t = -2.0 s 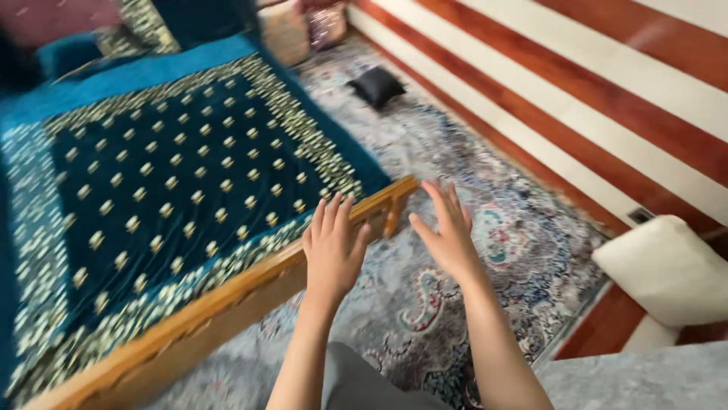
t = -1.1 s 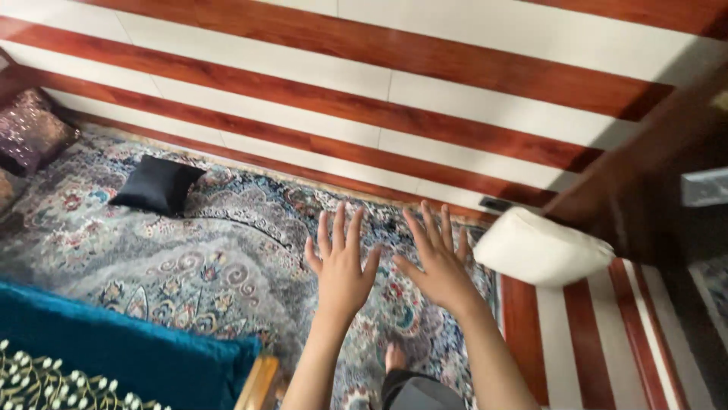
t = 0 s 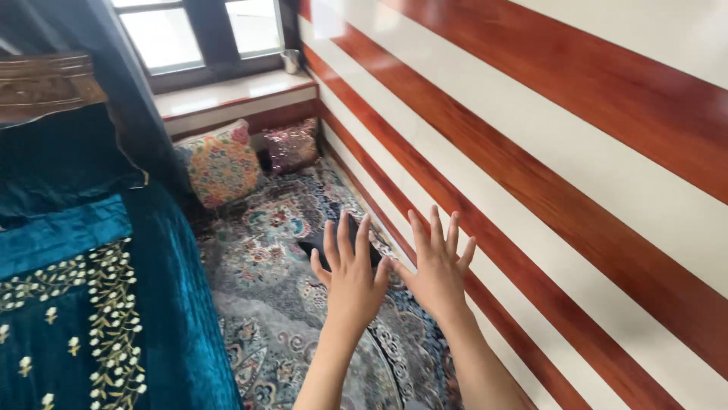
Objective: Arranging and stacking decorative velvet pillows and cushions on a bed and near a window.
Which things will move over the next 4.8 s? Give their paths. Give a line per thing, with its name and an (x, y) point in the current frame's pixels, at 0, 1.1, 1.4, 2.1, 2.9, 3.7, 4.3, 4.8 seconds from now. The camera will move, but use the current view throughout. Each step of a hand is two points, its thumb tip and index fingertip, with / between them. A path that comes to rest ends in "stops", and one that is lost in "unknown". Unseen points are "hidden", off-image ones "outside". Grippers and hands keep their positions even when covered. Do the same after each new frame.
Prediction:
large teal quilted velvet pillow: (64, 159) (64, 159) (64, 159) (36, 179) outside (69, 322) outside outside
left hand: (386, 264)/(363, 222) (75, 86)/(29, 65) (37, 88)/outside (42, 142)/(4, 151) (67, 219)/(62, 244) (161, 264)/(167, 308) outside outside
right hand: (387, 269)/(410, 214) (94, 112)/(64, 73) (64, 103)/(30, 77) (56, 139)/(47, 123) outside outside outside outside

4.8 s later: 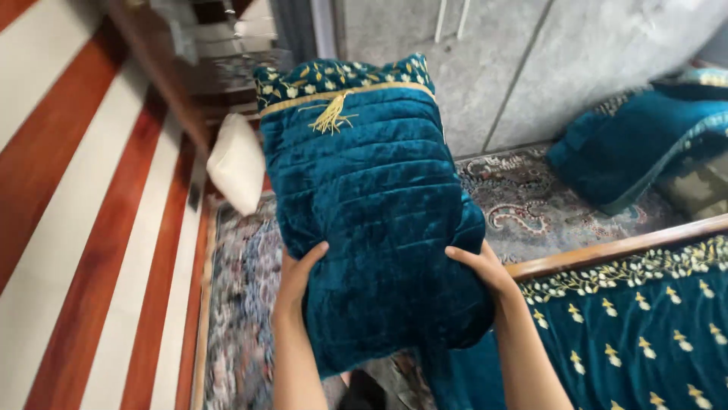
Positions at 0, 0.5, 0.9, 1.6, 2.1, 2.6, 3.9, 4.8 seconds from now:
large teal quilted velvet pillow: (370, 216) (368, 170) (370, 171) outside outside outside outside outside
left hand: (324, 247)/(311, 226) (318, 184)/(309, 162) (313, 186)/(306, 165) outside outside outside outside outside
right hand: (449, 253)/(448, 233) (429, 202)/(435, 191) (427, 201)/(436, 187) (684, 6)/(698, 13) outside outside outside outside

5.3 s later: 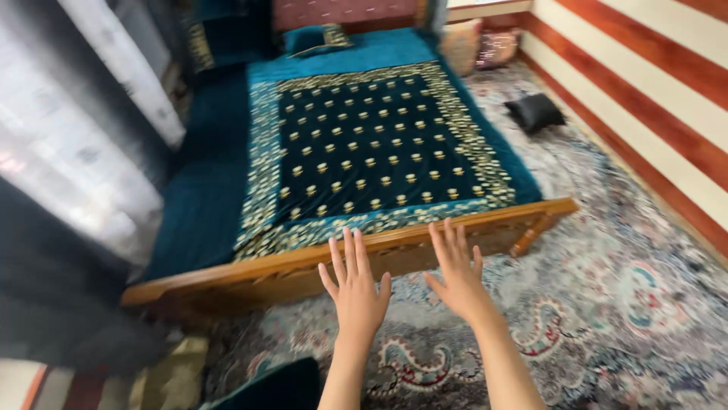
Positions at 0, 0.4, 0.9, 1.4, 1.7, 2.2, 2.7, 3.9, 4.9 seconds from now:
left hand: (387, 274)/(358, 233) (596, 219)/(589, 171) outside outside outside outside outside outside outside
right hand: (423, 273)/(432, 226) (617, 228)/(644, 183) outside outside outside outside outside outside outside

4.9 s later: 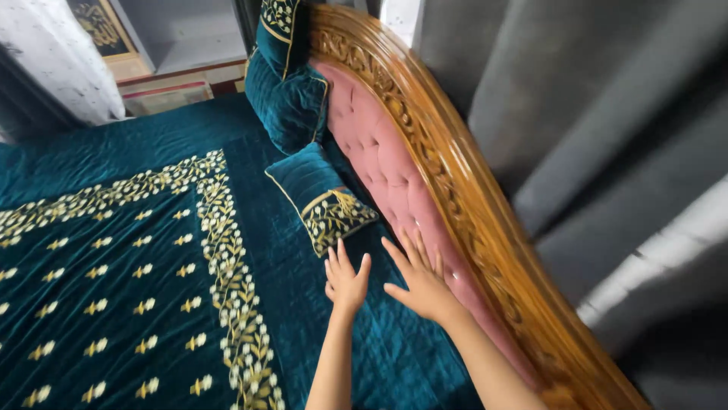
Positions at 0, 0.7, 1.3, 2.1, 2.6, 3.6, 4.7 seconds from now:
small oblong teal cushion with tassel: (321, 198) (323, 187) (333, 180) outside hidden hidden hidden
left hand: (369, 260)/(339, 241) (336, 228)/(334, 238) (305, 216)/(301, 197) outside unknown
right hand: (385, 290)/(386, 240) (347, 241)/(356, 211) (387, 195)/(397, 179) outside unknown

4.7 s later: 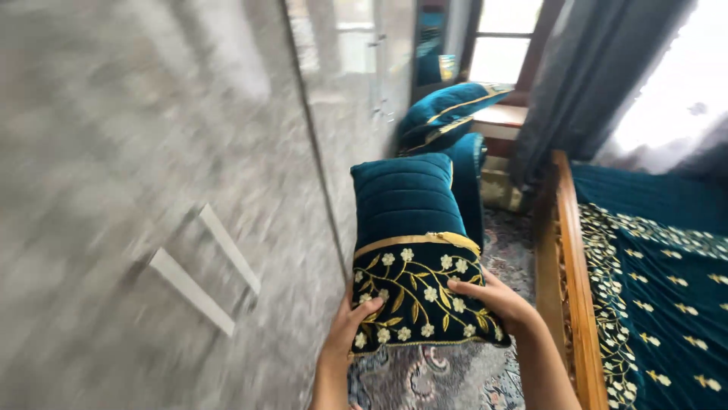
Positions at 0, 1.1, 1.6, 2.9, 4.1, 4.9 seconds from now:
small oblong teal cushion with tassel: (416, 251) (447, 3) (448, 21) (470, 11) hidden hidden
left hand: (378, 298)/(360, 271) (428, 46)/(423, 25) (429, 39)/(432, 26) (557, 66)/(583, 27) outside unknown
right hand: (450, 281)/(451, 267) (459, 74)/(466, 74) (453, 56)/(451, 64) (572, 71)/(600, 46) outside unknown

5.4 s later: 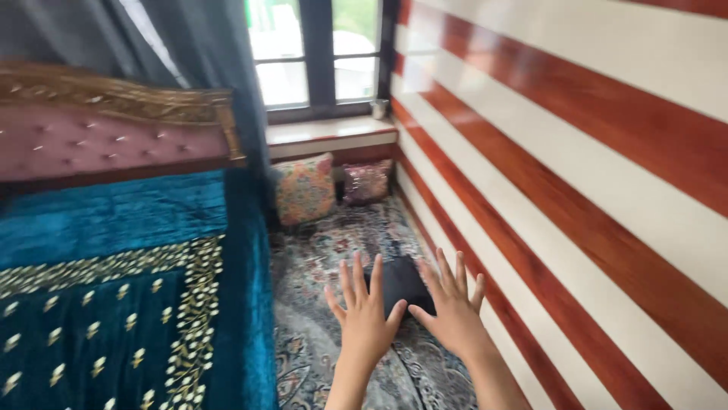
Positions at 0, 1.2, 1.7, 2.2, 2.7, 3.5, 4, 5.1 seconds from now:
small square teal embroidered cushion: outside outside outside outside outside outside outside (165, 153)
left hand: (402, 303)/(375, 257) (197, 134)/(167, 121) (129, 108)/(96, 95) (86, 94)/(51, 80) outside outside outside (232, 111)/(249, 118)
right hand: (409, 312)/(418, 258) (198, 128)/(183, 106) (140, 106)/(116, 89) (94, 94)/(68, 76) outside outside outside (39, 114)/(41, 133)

